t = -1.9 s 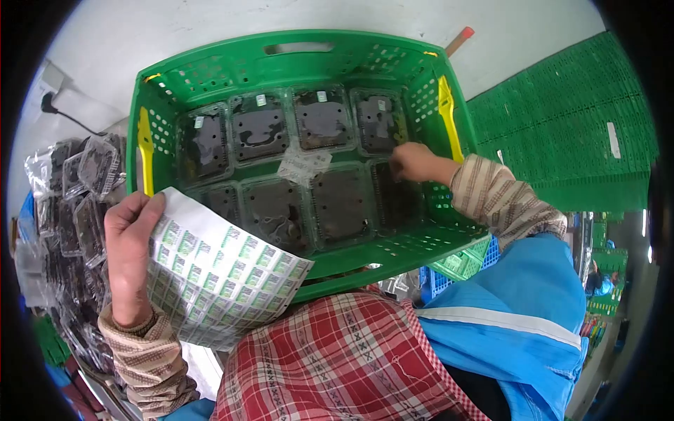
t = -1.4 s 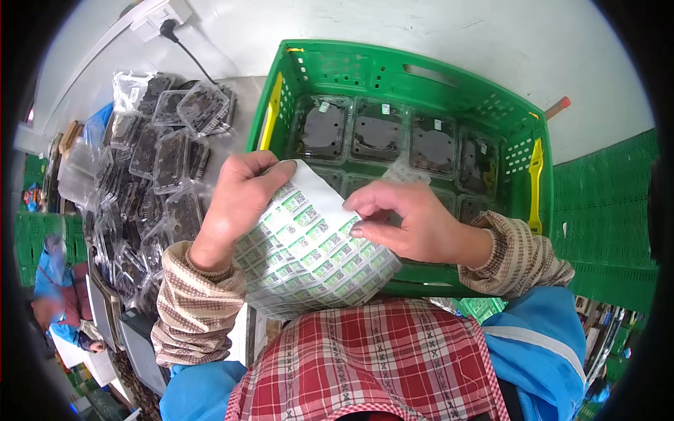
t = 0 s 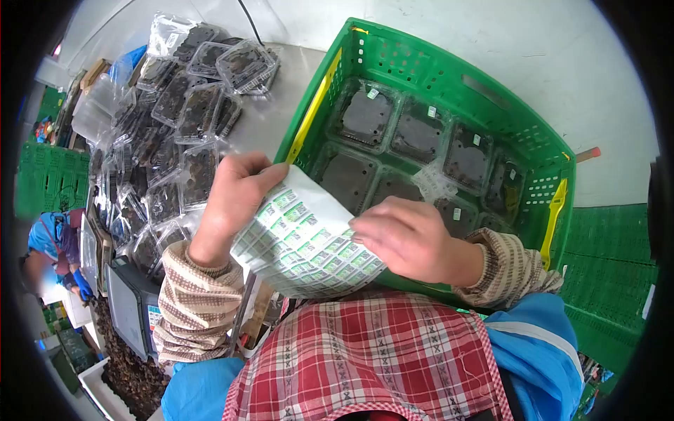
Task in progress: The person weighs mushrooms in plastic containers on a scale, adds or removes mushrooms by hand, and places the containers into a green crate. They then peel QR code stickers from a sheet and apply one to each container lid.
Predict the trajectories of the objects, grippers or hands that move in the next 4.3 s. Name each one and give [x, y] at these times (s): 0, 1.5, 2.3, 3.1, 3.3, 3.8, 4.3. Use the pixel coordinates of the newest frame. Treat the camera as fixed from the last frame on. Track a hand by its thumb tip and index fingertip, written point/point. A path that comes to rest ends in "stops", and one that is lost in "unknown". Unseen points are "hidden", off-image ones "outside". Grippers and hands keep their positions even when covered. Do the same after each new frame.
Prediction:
QR code sticker sheet: [305, 240] [258, 223] [229, 216] stops
clear plastic mushroom container: hidden hidden [169, 201] [188, 289] [195, 281] [204, 305] [205, 318]
clear plastic mushroom container: [246, 65] [246, 65] [219, 101] [186, 209] [190, 199] [191, 226] [233, 255]
left hand: [284, 168]/[279, 184] [196, 189]/[198, 195] [157, 207]/[154, 224] [170, 287]/[171, 275] [182, 282]/[185, 271] [190, 323]/[195, 314] [187, 328]/[194, 315]
right hand: [365, 238]/[357, 226] [349, 161]/[351, 147] [197, 115]/[206, 115] [161, 207]/[169, 200] [163, 203]/[172, 198] [174, 230]/[181, 229] [202, 251]/[198, 241]

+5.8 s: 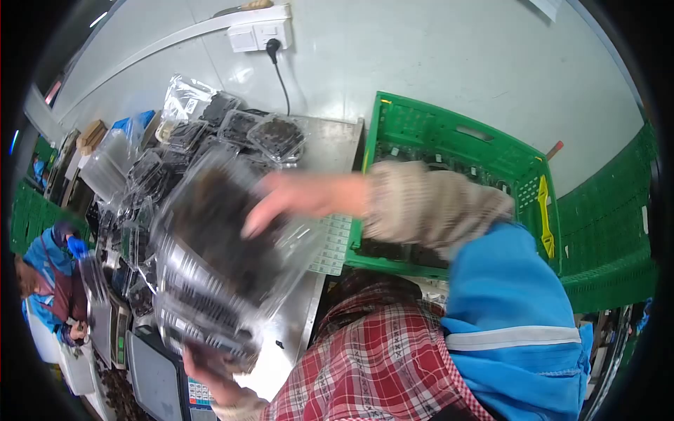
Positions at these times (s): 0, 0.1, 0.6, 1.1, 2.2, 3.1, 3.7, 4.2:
clear plastic mushroom container: [205, 321] [252, 280] [434, 157] [388, 156] stops
clear plastic mushroom container: [232, 226] [330, 160] [493, 175] [507, 199] hidden hidden hidden hidden
clear plastic mushroom container: [205, 276] [290, 206] [472, 179] stops
clear plastic mushroom container: hidden [259, 306] [441, 175] [436, 171] stops
clear plastic mushroom container: hidden hidden hidden hidden [201, 251] [220, 315] [213, 316] [223, 254]
clear plastic mushroom container: hidden hidden hidden hidden [238, 188] [216, 270] [209, 272] [303, 173]
clear plastic mushroom container: [175, 318] [175, 318] [175, 318] [175, 318] [175, 318] [175, 318] [211, 328] [251, 282]
clear plastic mushroom container: hidden hidden hidden hidden [188, 223] [207, 287] [212, 287] [289, 213]
left hand: [186, 344]/[190, 325] [212, 295]/[217, 276] [422, 136]/[421, 143] [440, 154]/[433, 150] [177, 262]/[179, 266] [198, 326]/[193, 332] [193, 328]/[199, 325] [183, 269]/[192, 257]
right hand: [259, 228]/[254, 231] [380, 161]/[366, 164] [515, 175]/[505, 176] [516, 197]/[521, 192] [246, 184]/[252, 178] [220, 258]/[220, 256] [213, 260]/[218, 263] [353, 156]/[336, 156]

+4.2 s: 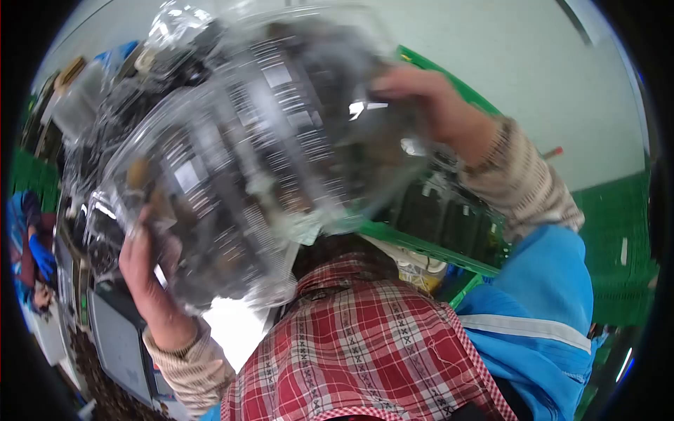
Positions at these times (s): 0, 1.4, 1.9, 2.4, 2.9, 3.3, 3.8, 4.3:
QR code sticker sheet: [269, 184] [269, 184] [282, 164] [286, 155] [269, 166] [282, 173] [374, 161] [388, 185]
clear plastic mushroom container: [195, 205] [385, 182] stops
clear plastic mushroom container: [232, 247] [430, 207] [428, 207] hidden hidden hidden [431, 214] [431, 214]
clear plastic mushroom container: [300, 158] [472, 235] stops
small QR code sticker: hidden hidden hidden hidden hidden hidden [472, 168] [456, 206]
left hand: [142, 229]/[156, 210] [297, 164]/[276, 158] [247, 184]/[248, 198] [275, 182]/[257, 191] [254, 190]/[253, 187] [207, 136]/[209, 122] [315, 87]/[317, 74] [318, 145]/[314, 133]
right hand: [396, 101]/[371, 95] [456, 219]/[459, 191] [410, 194]/[413, 168] [304, 120]/[307, 98] [291, 145]/[289, 139] [353, 192]/[348, 173] [461, 169]/[463, 149] [454, 203]/[455, 192]

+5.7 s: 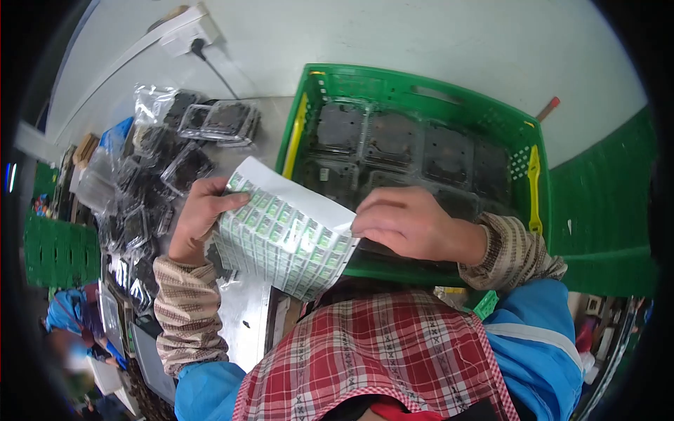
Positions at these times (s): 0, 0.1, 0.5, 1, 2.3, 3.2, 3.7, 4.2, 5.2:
QR code sticker sheet: [286, 229] [290, 229] [295, 223] [294, 194] [298, 225] [306, 235] [324, 229] [326, 223] [313, 233]
small QR code sticker: [353, 232] [375, 196] [400, 190] stops
small QR code sticker: hidden hidden hidden hidden [364, 180] [459, 206] stops
left hand: [244, 200]/[249, 188] [242, 199]/[248, 186] [247, 188]/[252, 179] [200, 161]/[218, 152] [208, 189]/[205, 182] [240, 184]/[242, 187] [265, 164]/[266, 170] [262, 163]/[261, 171] [252, 196]/[248, 192]
right hand: [366, 233]/[361, 222] [391, 198]/[391, 192] [402, 182]/[403, 171] [368, 123]/[361, 110] [367, 182]/[358, 160] [458, 205]/[460, 199] [501, 227]/[501, 213] [495, 150]/[487, 138] [328, 201]/[311, 180]

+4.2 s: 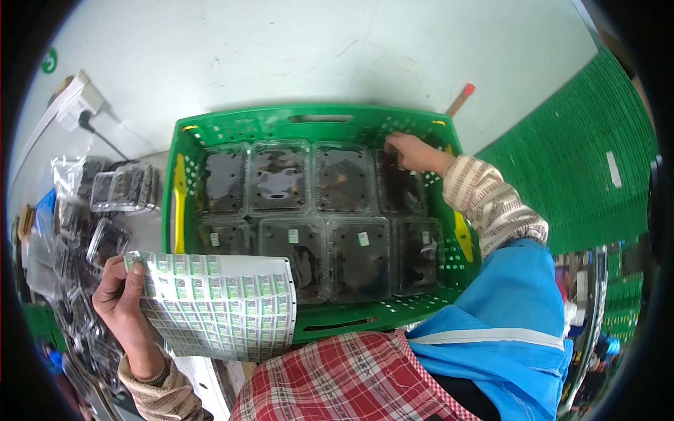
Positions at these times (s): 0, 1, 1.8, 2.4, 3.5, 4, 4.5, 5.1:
QR code sticker sheet: [216, 305] [208, 316] [180, 314] [164, 273] [163, 252] stops
clear plastic mushroom container: [107, 242] [107, 242] [107, 242] [107, 242] [97, 296] [105, 348] [105, 348] [114, 350]
clear plastic mushroom container: [130, 186] [130, 186] [130, 186] [130, 186] [117, 214] [125, 268] [130, 272] [129, 307]
clear plastic mushroom container: hidden [110, 358] [110, 358] [110, 358] [110, 358] [105, 356] [137, 353] [142, 359]
small QR code sticker: hidden [190, 288] [282, 152] hidden hidden hidden hidden hidden
left hand: [138, 266]/[140, 272] [137, 304]/[133, 301] [110, 286]/[114, 286] [126, 311]/[131, 310] [99, 295]/[103, 296] [103, 353]/[100, 364] [128, 360]/[134, 367] [135, 371]/[135, 358]
right hand: [403, 161]/[392, 150] [201, 295]/[181, 275] [280, 152]/[283, 144] [217, 153]/[217, 137] [100, 223]/[104, 217] [112, 268]/[117, 269] [110, 265]/[115, 268] [110, 300]/[118, 304]

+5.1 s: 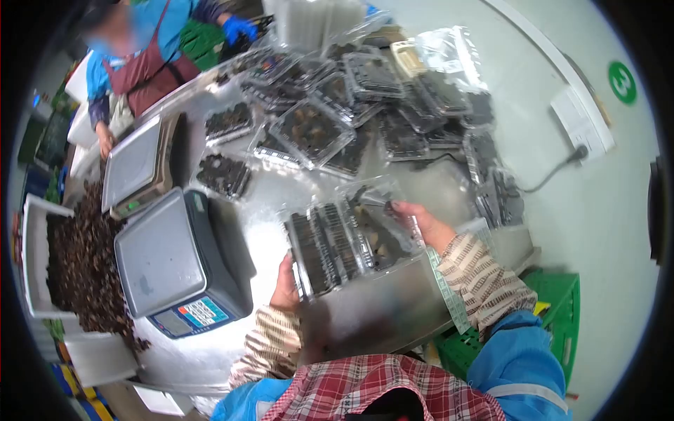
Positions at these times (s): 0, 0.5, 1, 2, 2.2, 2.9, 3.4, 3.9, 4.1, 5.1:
clear plastic mushroom container: [339, 240] [589, 355] [562, 375] hidden hidden hidden hidden hidden hidden hidden
clear plastic mushroom container: [384, 226] [568, 330] [543, 392] [542, 373] hidden hidden hidden hidden hidden hidden
clear plastic mushroom container: [309, 253] [541, 312] [558, 335] [565, 328] hidden hidden hidden hidden hidden hidden
clear plastic mushroom container: hidden hidden [448, 219] [448, 219] [448, 219] [435, 206] [401, 294] [394, 298] [431, 263] [415, 299]
clear plastic mushroom container: hidden hidden hidden [311, 211] [311, 211] [310, 212] [314, 239] [314, 239] [314, 239] [338, 297]
clear plastic mushroom container: hidden hidden hidden [251, 234] [251, 234] [251, 234] [268, 264] [276, 268] [271, 271] [314, 306]
left hand: [289, 252]/[308, 245] [549, 323]/[549, 303] [574, 330]/[567, 323] [544, 370]/[558, 354] [411, 248]/[391, 226] [297, 207]/[272, 201] [262, 240]/[229, 230] [264, 276]/[253, 280] [254, 278]/[251, 276] [307, 303]/[317, 277]
right hand: [394, 203]/[378, 206] [595, 345]/[591, 326] [558, 403]/[556, 396] [557, 365]/[568, 357] [555, 305]/[566, 284] [446, 212]/[444, 200] [409, 297]/[405, 283] [405, 295]/[405, 286] [440, 265]/[437, 252] [433, 299]/[423, 282]

